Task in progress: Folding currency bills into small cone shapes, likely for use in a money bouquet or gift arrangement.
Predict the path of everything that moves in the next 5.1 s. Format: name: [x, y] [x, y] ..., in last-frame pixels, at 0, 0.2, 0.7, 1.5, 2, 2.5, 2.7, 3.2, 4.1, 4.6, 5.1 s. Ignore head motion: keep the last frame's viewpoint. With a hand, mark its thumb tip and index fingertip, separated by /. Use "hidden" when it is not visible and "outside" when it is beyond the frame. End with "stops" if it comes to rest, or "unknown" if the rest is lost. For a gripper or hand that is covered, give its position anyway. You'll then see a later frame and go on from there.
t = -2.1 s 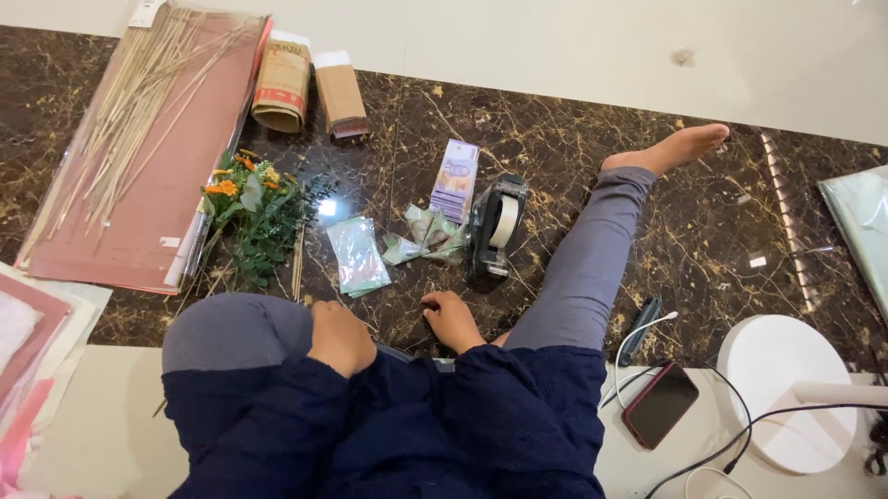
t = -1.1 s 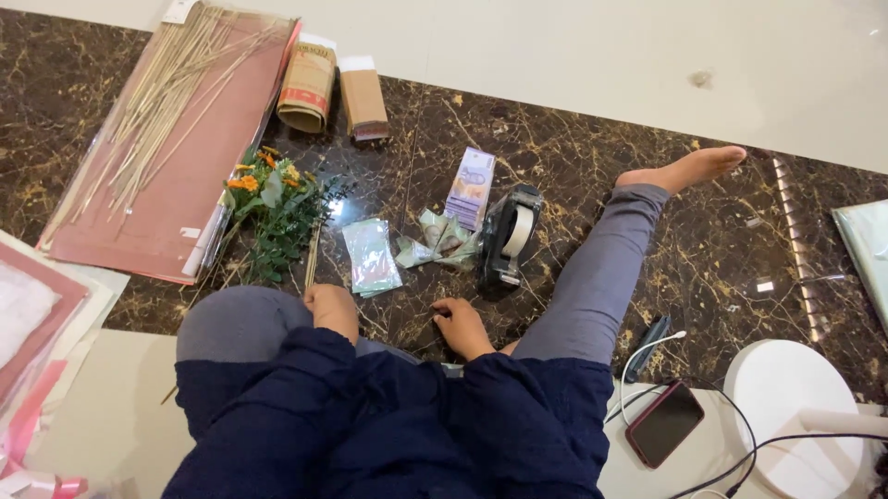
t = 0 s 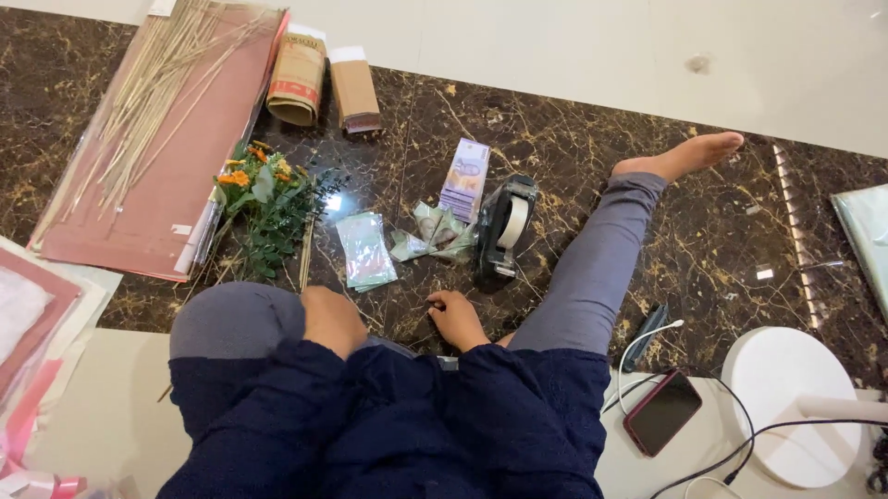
green banknote in a clear plastic sleeve: [365, 249] [365, 249] [365, 249] [365, 249] [365, 249] [365, 249] [365, 249] [367, 245] [425, 288] [424, 285] [420, 281]
left hand: [344, 312]/[337, 326] [339, 298]/[326, 307] [311, 298]/[311, 313] [399, 348]/[371, 352] [391, 343]/[396, 321] [434, 358]/[426, 357] [431, 342]/[423, 343] [377, 292]/[377, 255] [387, 281]/[395, 264] [419, 294]/[420, 281] [408, 283]/[423, 268]
right hand: [434, 311]/[432, 301] [435, 312]/[434, 300] [433, 312]/[432, 301] [425, 334]/[434, 340] [469, 383]/[466, 377] [456, 362]/[456, 359] [455, 353]/[455, 355] [450, 342]/[451, 344] [484, 276]/[468, 275] [444, 297]/[451, 289] [451, 312]/[449, 296]

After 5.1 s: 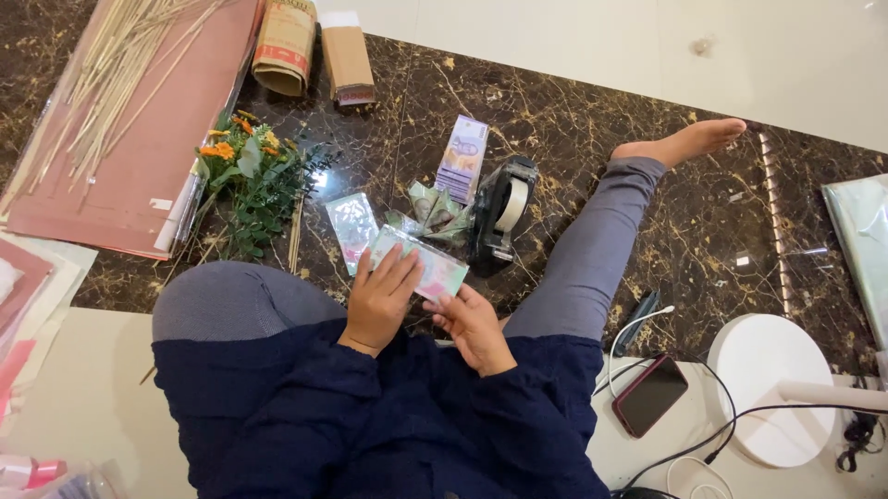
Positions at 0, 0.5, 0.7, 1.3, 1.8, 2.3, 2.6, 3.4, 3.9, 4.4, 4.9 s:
green banknote in a clear plastic sleeve: [418, 268] [443, 279] [446, 278] [424, 280] [421, 280] [430, 267] [444, 275] [408, 274] [411, 269] [421, 276] [426, 283]
left hand: [405, 268]/[421, 253] [403, 286]/[423, 259] [412, 292]/[427, 261] [407, 280]/[409, 257] [404, 277]/[404, 255] [417, 281]/[414, 255] [430, 294]/[426, 259] [400, 277]/[392, 253] [404, 277]/[396, 252] [409, 279]/[405, 253] [411, 283]/[413, 254]
right hand: [445, 298]/[443, 281] [444, 295]/[445, 284] [442, 294]/[444, 283] [448, 290]/[462, 264] [423, 315]/[412, 288] [434, 293]/[426, 279] [464, 285]/[455, 273] [419, 309]/[409, 293] [423, 302]/[420, 298] [441, 294]/[433, 286] [445, 300]/[434, 284]

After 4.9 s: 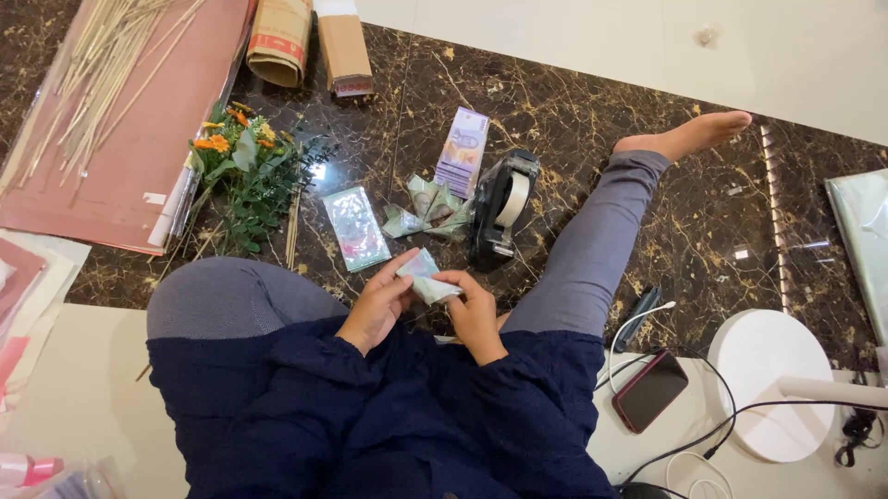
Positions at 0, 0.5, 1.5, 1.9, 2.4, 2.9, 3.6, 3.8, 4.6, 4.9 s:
green banknote in a clear plastic sleeve: [426, 277] [438, 286] [421, 287] [426, 291] [432, 293] [435, 295] [429, 290] [432, 288] [447, 283] [447, 284]
left hand: [411, 277]/[412, 248] [423, 282]/[432, 271] [419, 274]/[430, 263] [412, 270]/[430, 264] [422, 279]/[433, 270] [424, 278]/[432, 273] [410, 268]/[417, 265] [409, 269]/[415, 266] [425, 287]/[427, 277] [425, 288]/[425, 277]
right hand: [445, 294]/[434, 278] [453, 286]/[457, 275] [439, 299]/[431, 282] [442, 298]/[439, 287] [448, 297]/[441, 286] [443, 295]/[443, 286] [445, 285]/[452, 272] [431, 296]/[444, 275] [452, 276]/[452, 278] [450, 279]/[452, 280]

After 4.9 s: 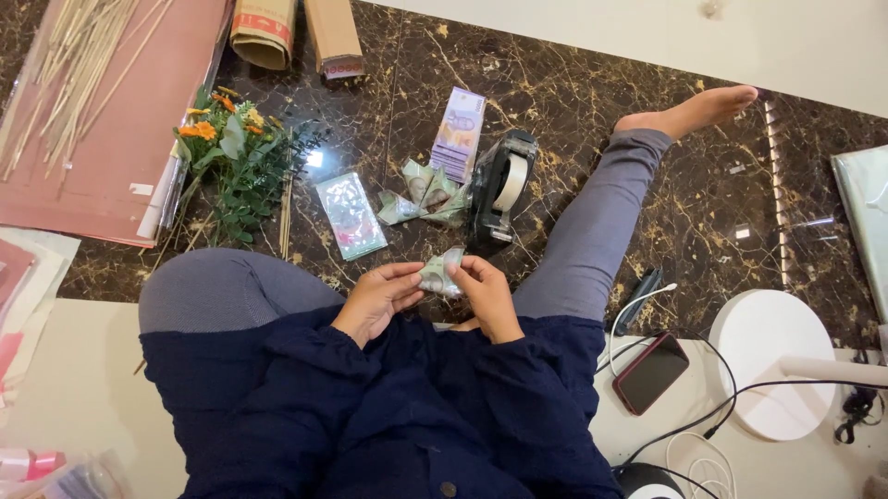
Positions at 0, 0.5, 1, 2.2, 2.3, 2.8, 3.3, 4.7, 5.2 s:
green banknote in a clear plastic sleeve: [443, 273] [445, 282] [451, 275] [438, 270] [439, 272] [445, 259] [428, 274] [422, 273] [427, 262]
left hand: [420, 277]/[420, 266] [427, 284]/[426, 270] [420, 274]/[422, 264] [416, 271]/[417, 264] [415, 274]/[418, 265] [426, 272]/[424, 246] [418, 275]/[418, 262] stops
right hand: [445, 268]/[447, 269] [448, 280]/[440, 269] [462, 271]/[455, 258] [444, 269]/[447, 266] [441, 268]/[445, 252] [449, 263]/[443, 265] [441, 279]/[446, 246] [449, 271]/[450, 264] [459, 264]/[455, 258]

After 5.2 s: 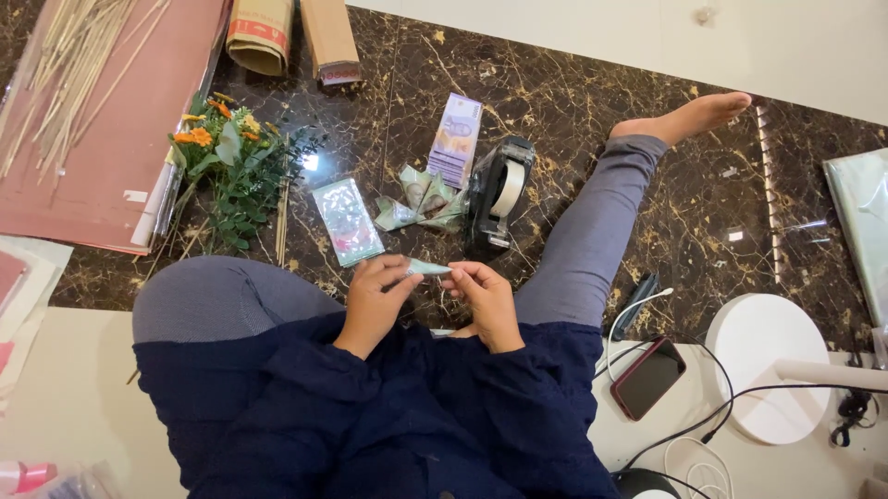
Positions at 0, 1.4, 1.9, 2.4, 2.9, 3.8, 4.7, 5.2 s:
green banknote in a clear plastic sleeve: [423, 269] [418, 277] [415, 276] [414, 276] [416, 277] [416, 278] [418, 281] [419, 289]
right hand: [456, 271]/[451, 264] [505, 232]/[503, 232] [503, 236]/[506, 241] [498, 250]/[498, 257] [498, 252]/[498, 256] [489, 263]/[503, 257] [438, 277]/[454, 261] [454, 272]/[452, 261]

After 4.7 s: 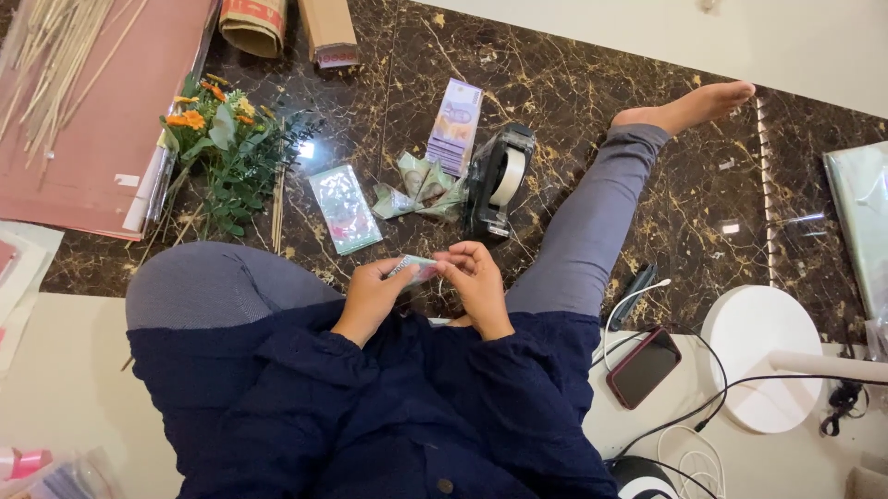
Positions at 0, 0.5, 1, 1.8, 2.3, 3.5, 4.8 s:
left hand: [417, 269]/[414, 265] [416, 275]/[407, 269] [415, 282]/[411, 276] [417, 283]/[415, 276] [418, 283]/[418, 278] [423, 289]/[422, 293] [421, 276]/[420, 278]
right hand: [436, 265]/[452, 249] [452, 260]/[449, 250] [434, 278]/[431, 260] [426, 280]/[428, 264] [426, 282]/[430, 262] [423, 283]/[422, 272] [450, 255]/[441, 252]

